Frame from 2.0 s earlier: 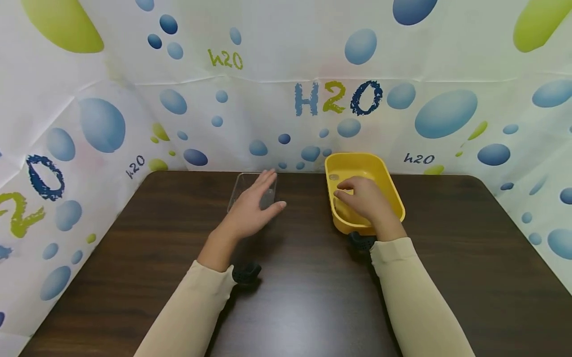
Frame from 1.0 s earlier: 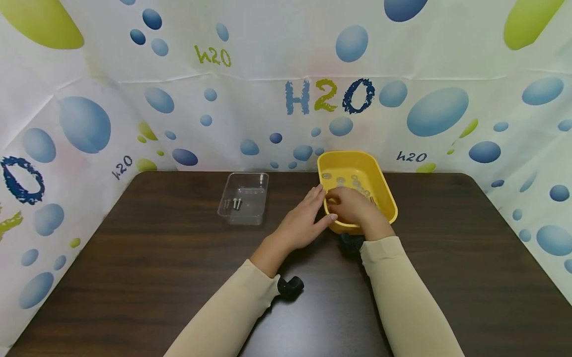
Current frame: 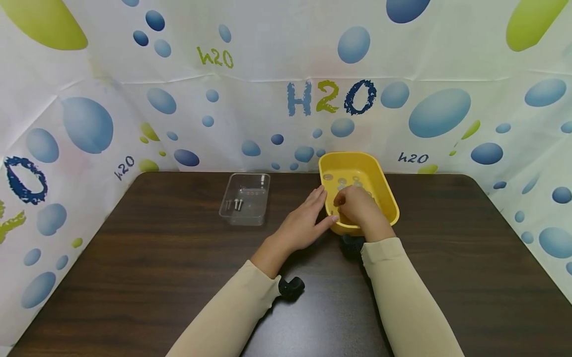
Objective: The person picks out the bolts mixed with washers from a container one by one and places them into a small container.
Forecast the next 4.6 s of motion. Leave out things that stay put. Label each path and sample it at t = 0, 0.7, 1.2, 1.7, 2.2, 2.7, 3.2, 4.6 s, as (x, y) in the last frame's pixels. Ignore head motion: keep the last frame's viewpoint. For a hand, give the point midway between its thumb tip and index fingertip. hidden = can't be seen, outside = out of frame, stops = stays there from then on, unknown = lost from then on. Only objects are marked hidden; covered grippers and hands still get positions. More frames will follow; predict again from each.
silver bolt: hidden hidden hidden hidden (335, 205) (333, 201) (333, 188) (330, 176)
right hand: (330, 206) (329, 208) (331, 212) (330, 202) (326, 201) (324, 202) (325, 192) (323, 179)

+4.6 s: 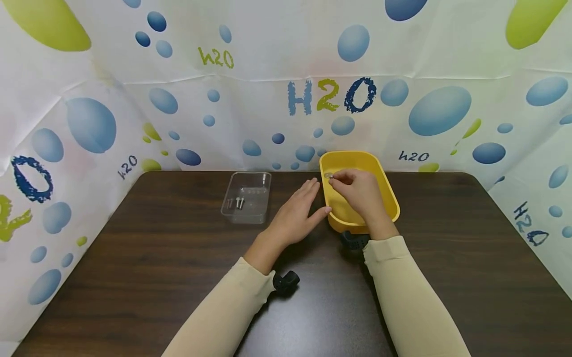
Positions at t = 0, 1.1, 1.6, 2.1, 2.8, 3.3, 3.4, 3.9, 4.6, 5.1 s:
silver bolt: (330, 177) (317, 174) (309, 178) (285, 180) (249, 196) (245, 207) (245, 208) (246, 208) (252, 198) (255, 193)
left hand: (318, 195) (257, 185) (229, 194) (226, 197) stops
right hand: (324, 180) (309, 177) (300, 182) (276, 183) (241, 200) (238, 209) stops

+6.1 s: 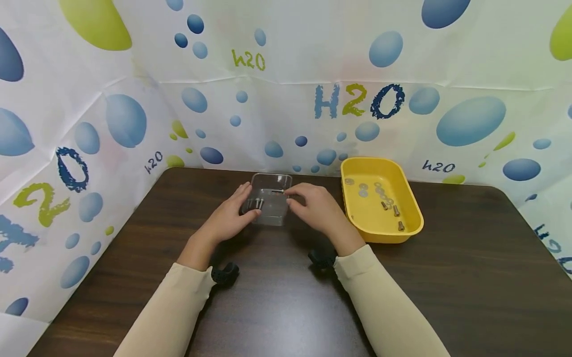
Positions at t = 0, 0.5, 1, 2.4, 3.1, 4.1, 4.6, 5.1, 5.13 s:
right hand: (279, 197) (321, 188) (346, 192) (346, 207) (347, 216) stops

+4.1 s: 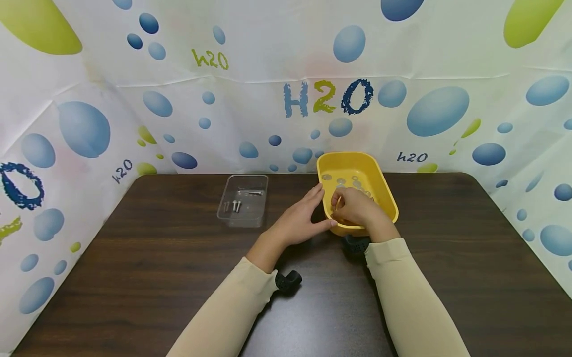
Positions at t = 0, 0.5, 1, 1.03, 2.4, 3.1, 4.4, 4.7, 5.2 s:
silver bolt: hidden hidden (333, 211) (333, 211) (331, 202) (333, 189) (316, 184) (294, 185) (265, 193)
right hand: (327, 211) (324, 215) (323, 212) (323, 212) (325, 202) (327, 190) (310, 186) (288, 188) (259, 194)

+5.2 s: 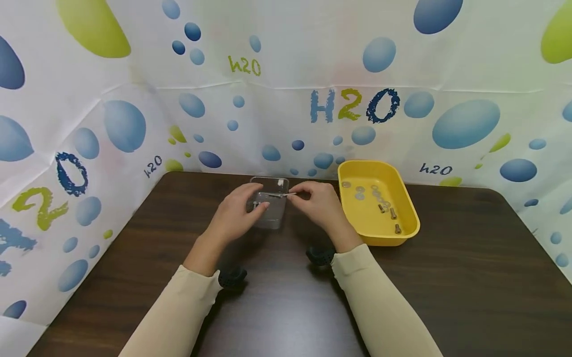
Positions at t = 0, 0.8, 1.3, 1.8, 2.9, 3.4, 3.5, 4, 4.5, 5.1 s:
silver bolt: (288, 194) (266, 200) (263, 208) (263, 214) (261, 215) (262, 215) (262, 215) (261, 212) stops
left hand: (259, 195) (242, 204) stops
right hand: (282, 195) (261, 201) (258, 208) (256, 213) (254, 216) (254, 217) (254, 217) (254, 217) (254, 217) (260, 205)

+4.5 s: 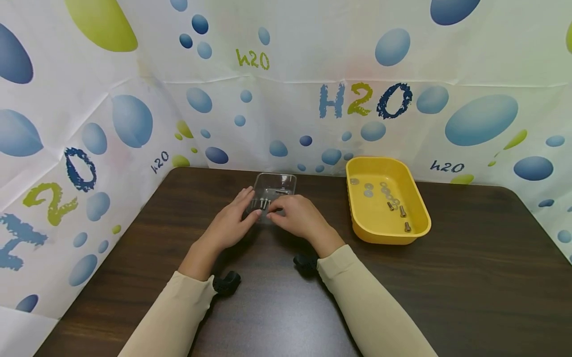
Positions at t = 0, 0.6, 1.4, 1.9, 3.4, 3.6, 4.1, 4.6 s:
left hand: (251, 200) (254, 199) (298, 193) (327, 196) (354, 209) unknown
right hand: (261, 214) (268, 202) (327, 183) (361, 185) (383, 215) stops

